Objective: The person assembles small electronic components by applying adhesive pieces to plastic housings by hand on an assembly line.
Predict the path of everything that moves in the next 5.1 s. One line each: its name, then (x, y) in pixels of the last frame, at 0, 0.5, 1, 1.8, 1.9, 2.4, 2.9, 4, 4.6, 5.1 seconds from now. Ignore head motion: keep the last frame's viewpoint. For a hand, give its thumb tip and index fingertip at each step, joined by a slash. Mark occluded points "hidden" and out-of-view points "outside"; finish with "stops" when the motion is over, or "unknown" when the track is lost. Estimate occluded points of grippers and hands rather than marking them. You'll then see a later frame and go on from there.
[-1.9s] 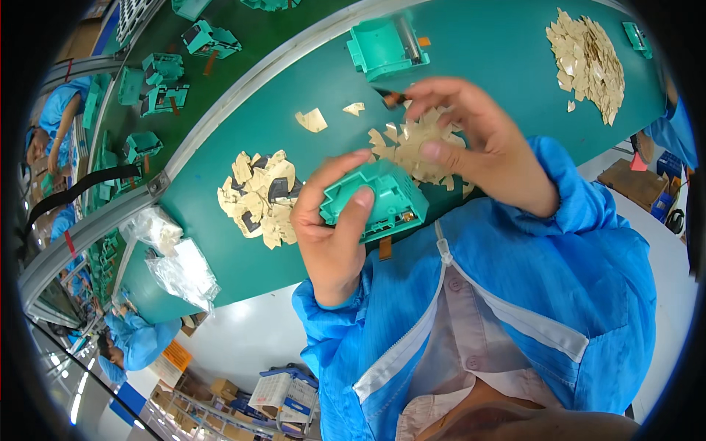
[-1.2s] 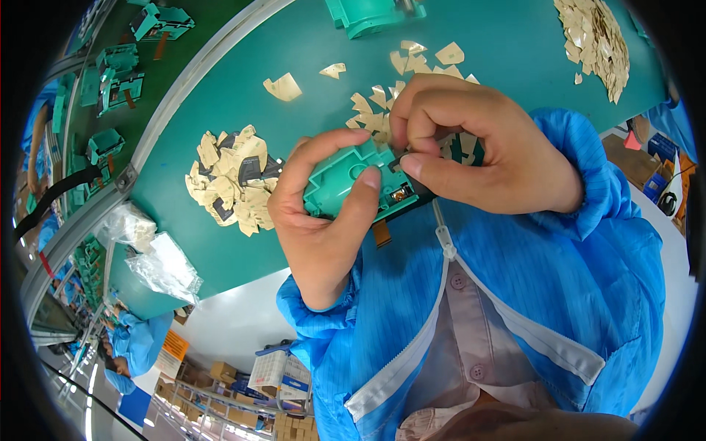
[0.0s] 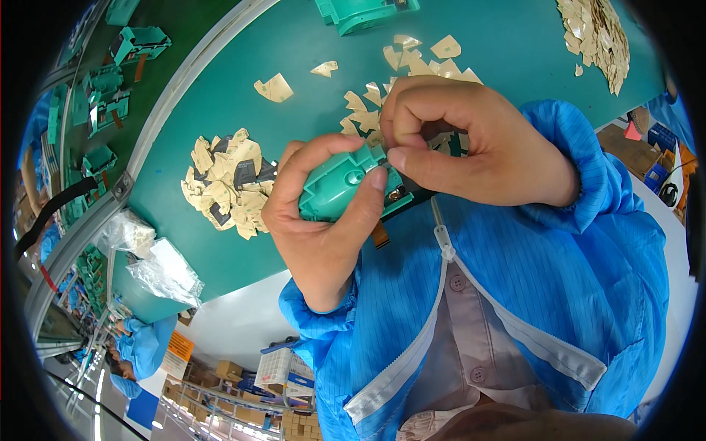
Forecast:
green plastic housing: (353, 185) (362, 181) (392, 168) (393, 164) (393, 164) (384, 169) (379, 170) (374, 179) (440, 77) hidden
black adhesive piece: (397, 169) (408, 164) (427, 156) (417, 158) (415, 159) (410, 159) (405, 159) (390, 171) (442, 77) hidden
left hand: (380, 176)/(353, 140) (383, 176)/(354, 141) (391, 174)/(365, 135) (380, 169)/(347, 138) (380, 170)/(349, 138) (361, 185)/(334, 142) (356, 187)/(329, 143) (368, 200)/(322, 155) (355, 181)/(252, 80) (210, 175)/(183, 161)
right hand: (401, 165)/(420, 152) (416, 159)/(432, 156) (426, 152)/(436, 149) (416, 146)/(424, 147) (415, 147)/(423, 149) unknown

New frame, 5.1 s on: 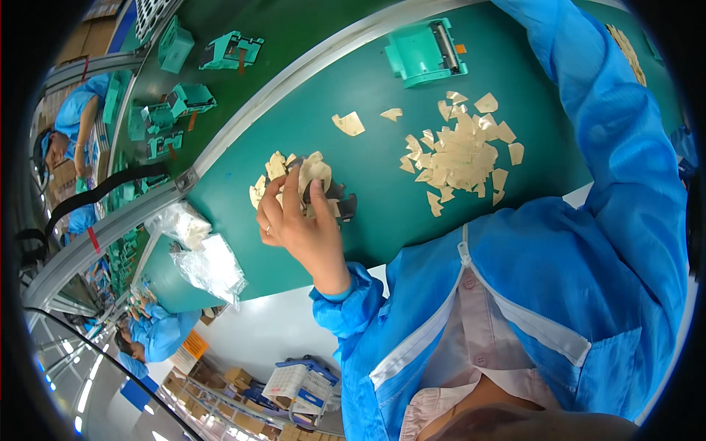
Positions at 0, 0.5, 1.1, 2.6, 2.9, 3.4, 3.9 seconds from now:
black adhesive piece with peel-off backing: (349, 125) (346, 133) (410, 187) (399, 182) (382, 164) (398, 171) (381, 161)
left hand: (316, 183)/(297, 169) (359, 147)/(340, 137) (421, 216)/(410, 203) (406, 197)/(385, 176) (395, 193)/(387, 178) (412, 186)/(397, 167) (393, 173)/(360, 156)
right hand: outside (476, 74)/(460, 60) (434, 198)/(430, 184) (435, 158)/(445, 150) (428, 185)/(418, 169) (434, 170)/(429, 155) (418, 170)/(420, 159)

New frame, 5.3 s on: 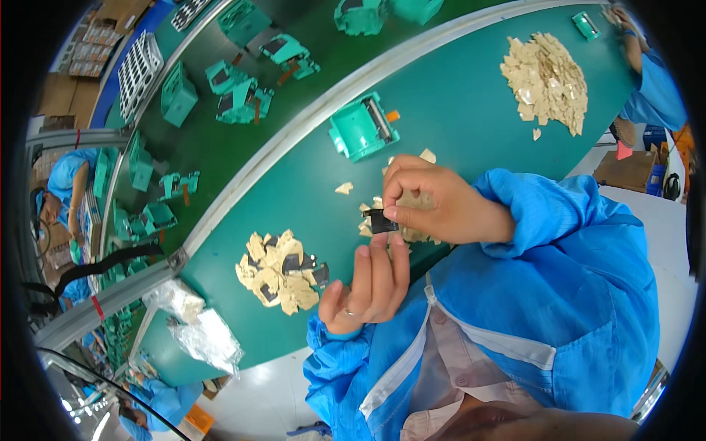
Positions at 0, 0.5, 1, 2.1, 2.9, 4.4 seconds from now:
black adhesive piece with peel-off backing: (382, 220) (374, 195) (363, 163) (395, 259) (402, 256) (410, 262)
green plastic housing: (417, 8) outside (405, 274) (374, 272) (380, 269) (399, 263)
left hand: (373, 243)/(394, 241) (356, 245)/(361, 235) (414, 273)/(357, 223) (383, 268)/(377, 248) (391, 265)/(383, 248) (398, 272)/(387, 254)
right hand: (387, 214)/(391, 211) (431, 4)/outside (428, 243)/(381, 161) (395, 257)/(406, 251) (400, 253)/(410, 246) (411, 257)/(416, 253)

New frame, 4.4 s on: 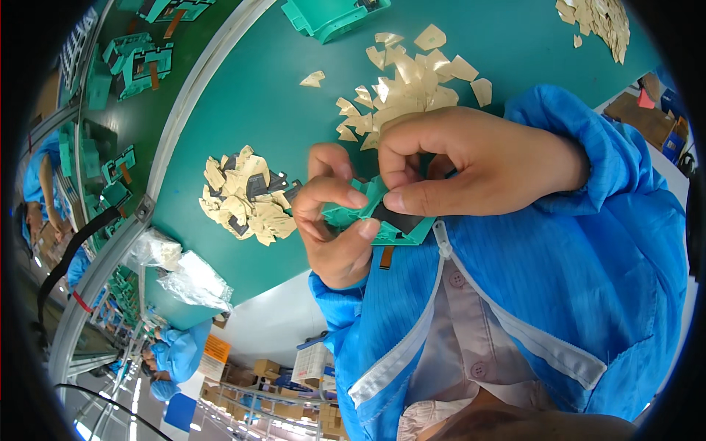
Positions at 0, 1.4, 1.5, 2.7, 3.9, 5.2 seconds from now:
black adhesive piece with peel-off backing: (397, 214) (405, 195) (406, 195) (391, 206) hidden hidden
green plastic housing: (378, 215) (391, 202) (391, 202) (392, 203) hidden hidden
black adhesive piece with peel-off backing: hidden hidden hidden hidden (337, 248) (311, 172)
left hand: (378, 225)/(357, 195) (380, 216)/(362, 190) (379, 216)/(362, 190) (359, 231)/(340, 196) (348, 258)/(326, 252) (324, 184)/(307, 173)
right hand: (399, 206)/(408, 196) (415, 191)/(421, 185) (417, 188)/(422, 186) (394, 192)/(420, 208) (358, 37)/(339, 21) (333, 174)/(327, 163)

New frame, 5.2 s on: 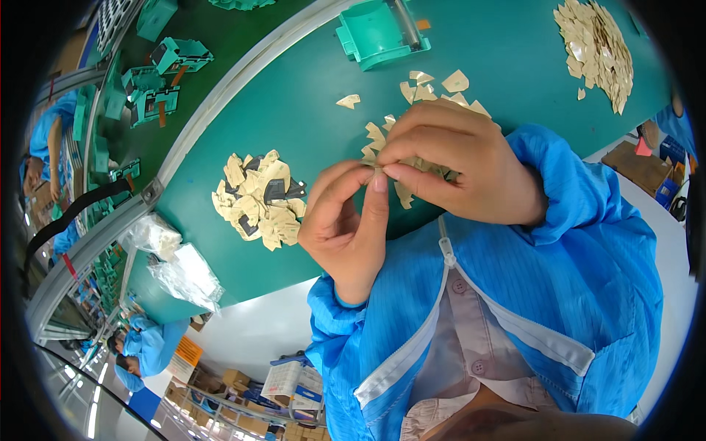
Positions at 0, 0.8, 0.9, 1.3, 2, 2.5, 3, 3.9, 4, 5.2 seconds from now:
black adhesive piece with peel-off backing: (376, 166) (370, 195) (385, 194) (387, 176) (381, 194) (383, 190) (384, 187) (403, 232) (401, 252) (411, 164)
left hand: (379, 180)/(369, 167) (363, 201)/(357, 189) (378, 201)/(375, 191) (397, 203)/(380, 182) (377, 198)/(370, 188) (377, 199)/(373, 187) (379, 201)/(375, 188) (393, 248)/(372, 227) (393, 253)/(378, 227) (395, 159)/(409, 152)
right hand: (397, 171)/(398, 160) (424, 150)/(432, 142) (411, 163)/(416, 155) (399, 165)/(398, 173) (408, 197)/(388, 184) (393, 189)/(384, 179) (391, 191)/(393, 181) (428, 183)/(404, 178) (448, 151)/(415, 142) (567, 22)/(555, 15)

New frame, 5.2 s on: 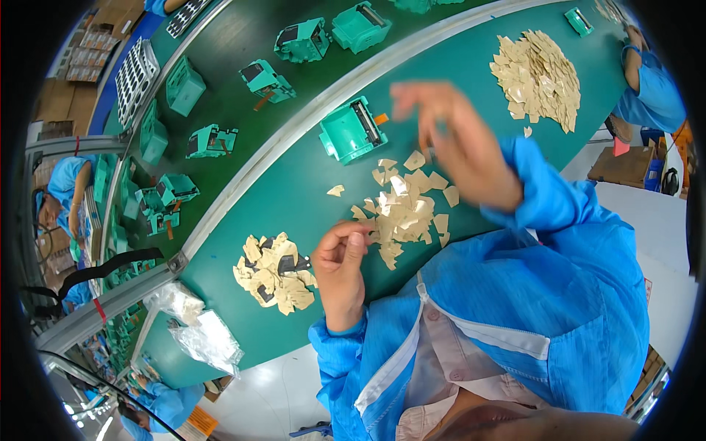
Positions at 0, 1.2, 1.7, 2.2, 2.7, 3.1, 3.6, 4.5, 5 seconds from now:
black adhesive piece with peel-off backing: (367, 234) (390, 261) (384, 256) (382, 256) (384, 253) (384, 251) (386, 253) (389, 259) (388, 260)
green plastic housing: (361, 28) (361, 280) (367, 271) (366, 268) (367, 266) (368, 265) (370, 263) (388, 250) (387, 250)
left hand: (357, 233)/(366, 227) (362, 270)/(351, 253) (380, 269)/(364, 247) (380, 263)/(365, 246) (382, 260)/(366, 244) (381, 258)/(367, 244) (377, 262)/(362, 247) (374, 266)/(366, 247) (373, 268)/(365, 249)
right hand: (426, 131)/(417, 132) (387, 257)/(393, 249) (393, 252)/(400, 245) (393, 249)/(398, 244) (395, 248)/(402, 242) (393, 247)/(401, 240) (385, 248)/(392, 245) (388, 254)/(393, 249) (386, 255)/(393, 249)

